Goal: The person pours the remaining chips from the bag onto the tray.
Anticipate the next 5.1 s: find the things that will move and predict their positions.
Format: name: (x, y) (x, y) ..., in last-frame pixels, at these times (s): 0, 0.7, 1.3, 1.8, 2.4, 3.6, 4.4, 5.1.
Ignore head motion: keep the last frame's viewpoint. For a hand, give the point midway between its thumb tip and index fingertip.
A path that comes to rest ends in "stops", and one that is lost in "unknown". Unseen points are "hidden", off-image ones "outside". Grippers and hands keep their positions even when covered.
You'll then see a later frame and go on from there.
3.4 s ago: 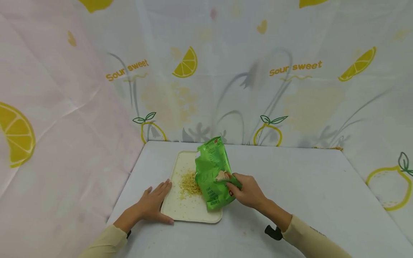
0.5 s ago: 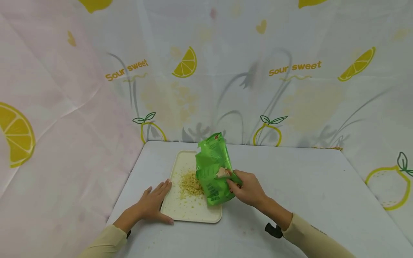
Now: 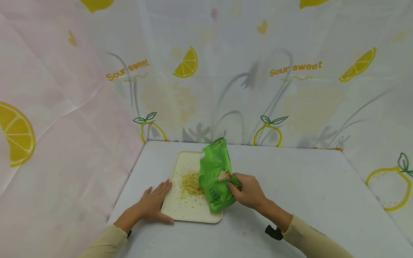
green chip bag: (217, 175) (216, 169) (214, 171) (215, 165) (215, 173) (215, 176) (215, 163) (211, 176)

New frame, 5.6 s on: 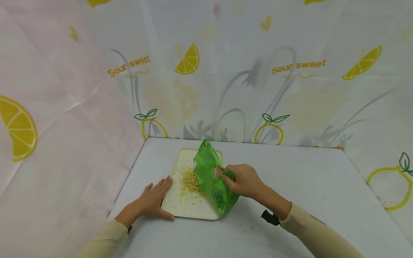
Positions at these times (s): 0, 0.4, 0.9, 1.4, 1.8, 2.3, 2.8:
green chip bag: (212, 178) (216, 165) (214, 175) (216, 167) (214, 165) (222, 168) (229, 173)
right hand: (225, 178) (227, 173) (226, 181) (225, 176) (227, 178) (233, 187) (241, 189)

